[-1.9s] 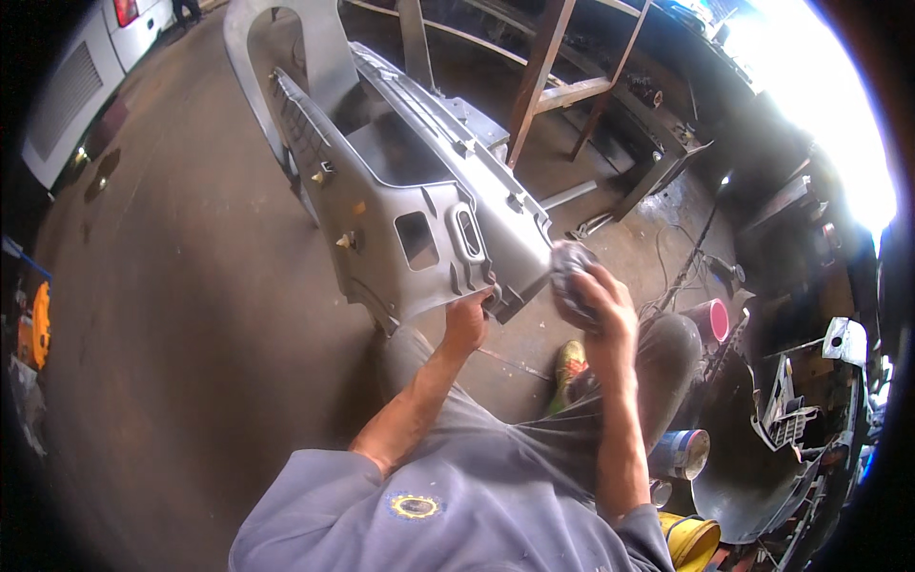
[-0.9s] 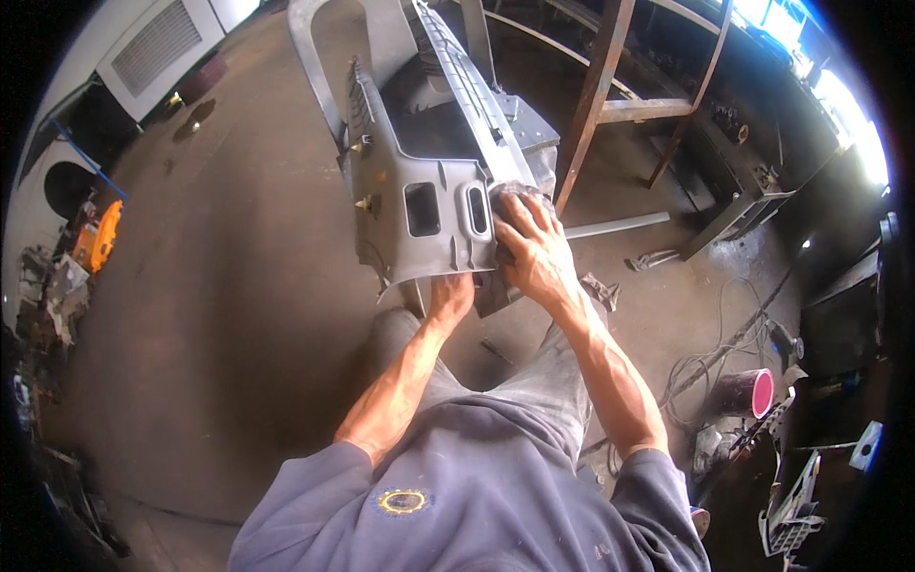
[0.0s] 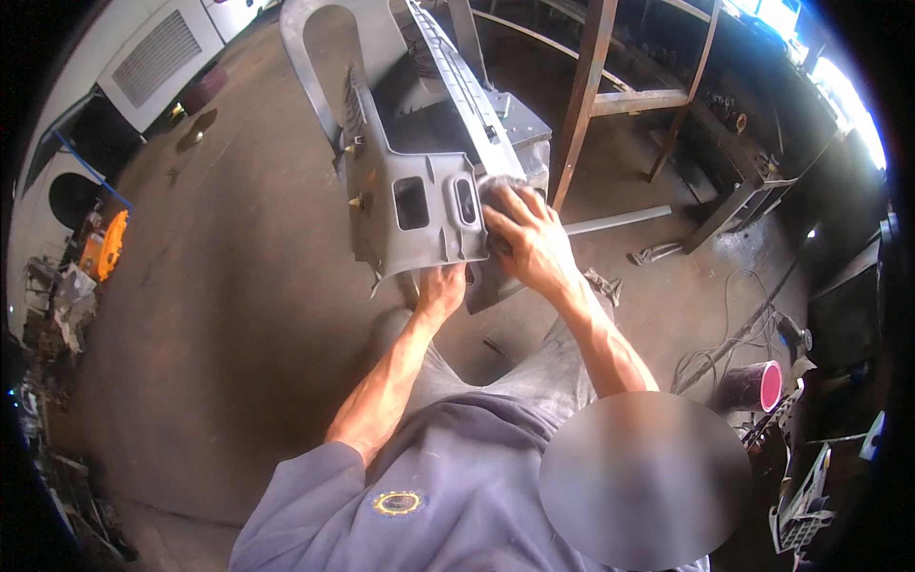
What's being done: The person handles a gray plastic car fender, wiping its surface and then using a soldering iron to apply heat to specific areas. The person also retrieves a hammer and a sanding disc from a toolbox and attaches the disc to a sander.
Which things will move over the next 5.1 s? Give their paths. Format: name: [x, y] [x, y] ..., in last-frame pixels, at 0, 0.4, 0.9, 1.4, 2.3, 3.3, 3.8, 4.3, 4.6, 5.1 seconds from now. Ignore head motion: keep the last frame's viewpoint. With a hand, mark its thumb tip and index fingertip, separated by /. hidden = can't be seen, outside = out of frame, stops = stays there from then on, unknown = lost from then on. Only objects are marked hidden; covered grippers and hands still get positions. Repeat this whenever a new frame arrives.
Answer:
gray plastic trim panel with rectangular cutout: [383, 179] [375, 176] [375, 177] [380, 176] [404, 190] [396, 176] [401, 178] [400, 174] [401, 186] [400, 184]
gray plastic trim panel with oval slot: [490, 146] [493, 154] [496, 179] [504, 184] [509, 179] [506, 173] stops
dirty brown rag: [500, 203] [508, 217] [583, 288] [595, 275] [610, 260] [423, 237] [417, 247] [413, 200] [446, 214] [464, 252]
left hand: [463, 257]/[465, 233] [459, 256]/[458, 235] [467, 254]/[464, 242] [470, 253]/[469, 238] [465, 271]/[478, 272] [389, 264]/[422, 239] [394, 264]/[423, 240] [400, 266]/[433, 243] [397, 270]/[435, 252] [397, 267]/[433, 253]
right hand: [503, 249]/[485, 212] [506, 264]/[490, 229] [590, 312]/[587, 286] [595, 303]/[597, 274] [649, 251]/[643, 237] [444, 289]/[416, 271] [435, 271]/[407, 251] [422, 219]/[413, 204] [455, 221]/[459, 214] [462, 270]/[469, 258]

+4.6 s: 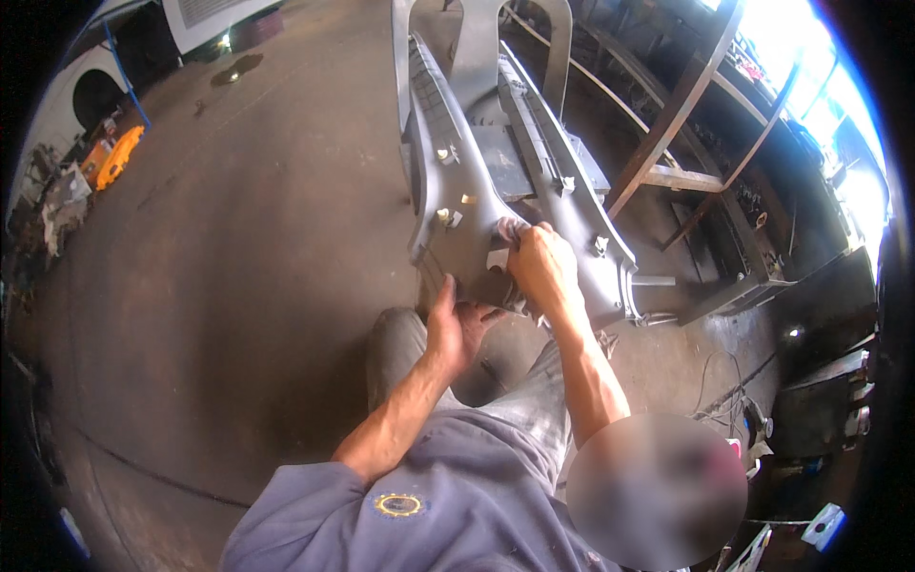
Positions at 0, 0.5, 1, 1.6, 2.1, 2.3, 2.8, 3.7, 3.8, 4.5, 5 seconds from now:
dirty brown rag: [508, 236] [528, 274] [521, 285] [497, 287] [494, 326] [559, 315] [560, 243] [545, 336] [557, 320] [592, 424] [589, 454]
left hand: [447, 276]/[484, 269] [448, 273]/[484, 269] [450, 272]/[486, 269] [450, 282]/[484, 274] [449, 278]/[488, 273] [444, 277]/[478, 273] [444, 277]/[480, 274] [442, 287]/[474, 280] [444, 291]/[474, 284] [439, 276]/[485, 270] [436, 277]/[470, 274]
right hand: [515, 245]/[518, 240] [509, 294]/[516, 284] [505, 312]/[502, 276] [482, 314]/[478, 284] [486, 344]/[477, 321] [533, 306]/[522, 284] [520, 244]/[529, 220] [509, 294]/[519, 295] [523, 267]/[528, 258] [598, 424]/[606, 418] [567, 386]/[573, 398]

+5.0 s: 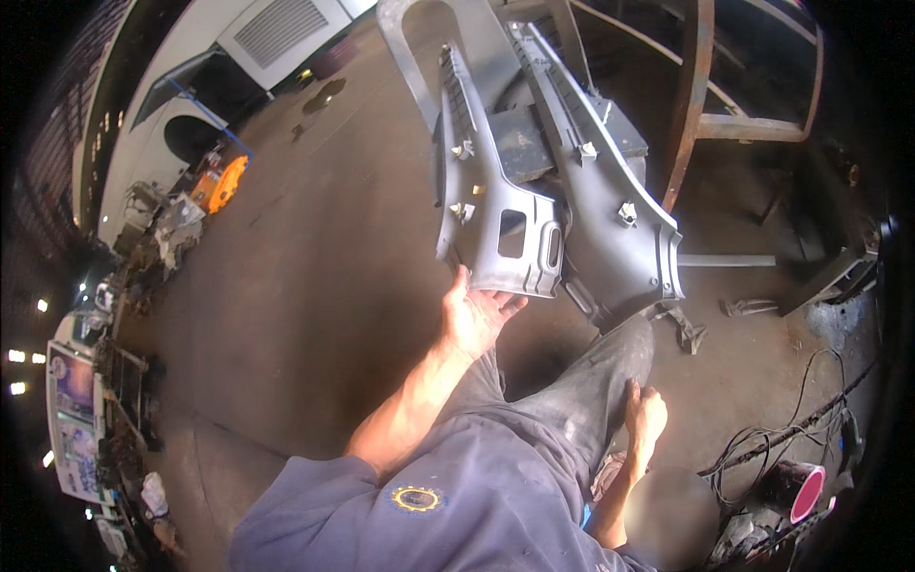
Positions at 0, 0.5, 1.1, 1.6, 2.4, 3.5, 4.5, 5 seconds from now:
gray plastic trim panel with oval slot: [598, 193] [598, 193] [598, 193] [598, 193] [604, 189] [619, 189] stops
left hand: [461, 261]/[504, 257] [455, 271]/[493, 266] [459, 276]/[506, 272] [488, 311]/[519, 302] [483, 289]/[513, 275] [508, 292]/[513, 284] [494, 297]/[494, 281] [495, 294]/[489, 278]
right hand: [632, 383]/[641, 397] [468, 317]/[490, 258] [462, 338]/[476, 279] [599, 406]/[610, 427] [649, 287]/[650, 282] [659, 292]/[653, 289] [646, 287]/[634, 270] [643, 288]/[630, 275]

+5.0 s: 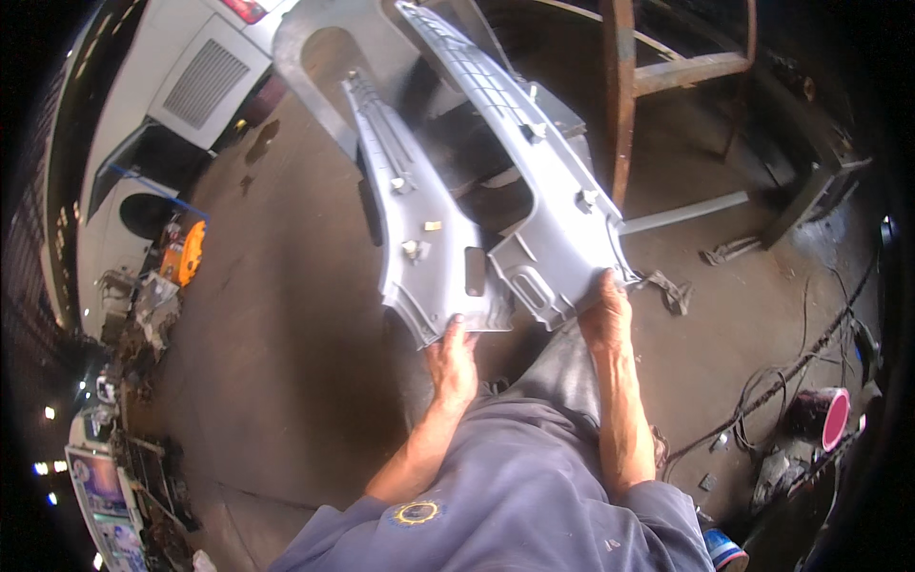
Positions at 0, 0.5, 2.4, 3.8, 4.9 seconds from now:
gray plastic trim panel with rectangular cutout: [422, 217] [413, 217] [407, 219] [405, 218] [380, 192]
left hand: [457, 320]/[448, 303] [461, 319]/[462, 304] [467, 323]/[471, 311] [465, 323]/[476, 306] [510, 359]/[517, 349]
right hand: [609, 272]/[593, 260] [613, 273]/[602, 264] [614, 279]/[603, 269] [615, 274]/[600, 265] [599, 273]/[569, 259]

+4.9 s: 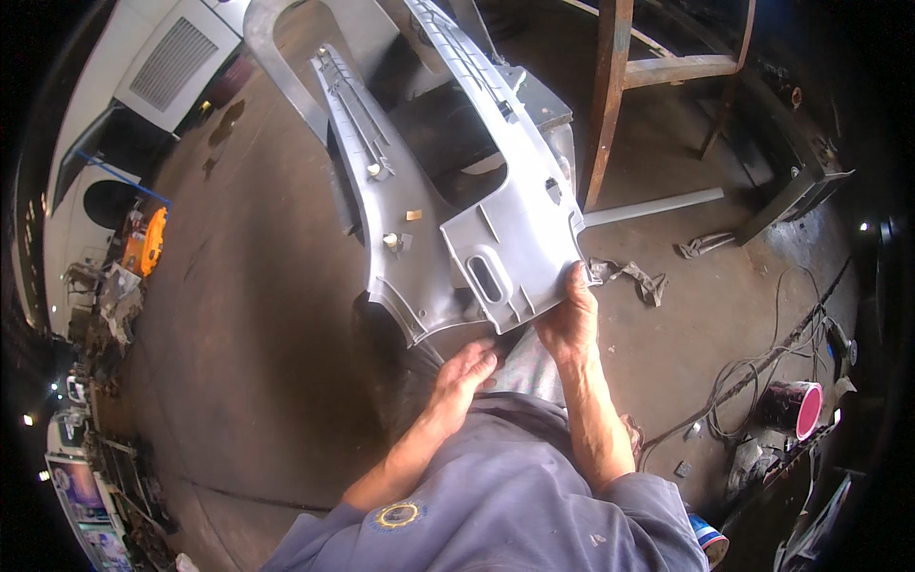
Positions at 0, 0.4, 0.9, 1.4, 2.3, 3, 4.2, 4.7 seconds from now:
gray plastic trim panel with oval slot: [525, 164] [501, 169] [482, 170] [485, 176] [482, 178] [499, 162] [502, 158] [459, 159]
left hand: [488, 354]/[494, 342] [395, 312]/[405, 325] [417, 242]/[386, 212] [456, 211]/[433, 187] [468, 236]/[438, 186] [493, 212]/[466, 166] [493, 216]/[472, 183] [431, 206]/[411, 162]
right hand: [582, 266]/[549, 250] [549, 270]/[523, 262] [520, 267]/[499, 261] [517, 274]/[493, 268] [515, 278]/[489, 273] [539, 329]/[542, 303] [617, 439]/[619, 433] [631, 440]/[633, 447]

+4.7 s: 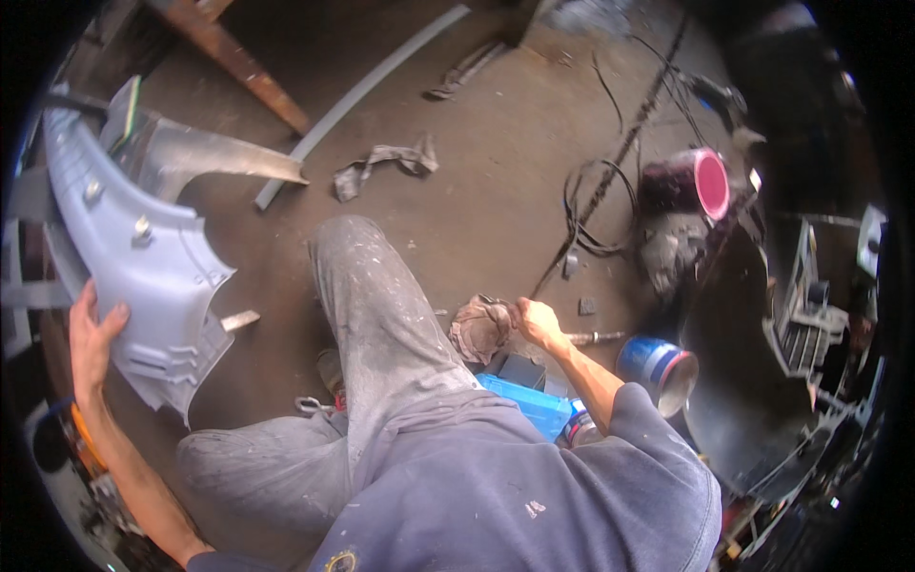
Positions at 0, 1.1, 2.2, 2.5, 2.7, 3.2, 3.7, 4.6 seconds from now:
gray plastic trim panel with oval slot: [122, 243] [121, 240] [130, 228] [125, 229] [122, 233] [119, 245] [134, 221] [132, 216]
corded soldering iron: [589, 339] [589, 339] [606, 298] [570, 227] [456, 193] [236, 290] [215, 248] [153, 258]
left hand: [123, 314]/[104, 278] [145, 309]/[134, 271] [157, 295]/[144, 261] [154, 291]/[138, 260] [152, 294]/[142, 262] [135, 308]/[134, 271] [157, 287]/[156, 253] [127, 266]/[130, 261]
right hand: [509, 312]/[520, 314] [503, 295]/[505, 298] [595, 292]/[594, 294] [550, 231]/[557, 222] [459, 220]/[471, 203] [306, 278]/[315, 236] [276, 261]/[288, 244] [225, 259]/[237, 243]

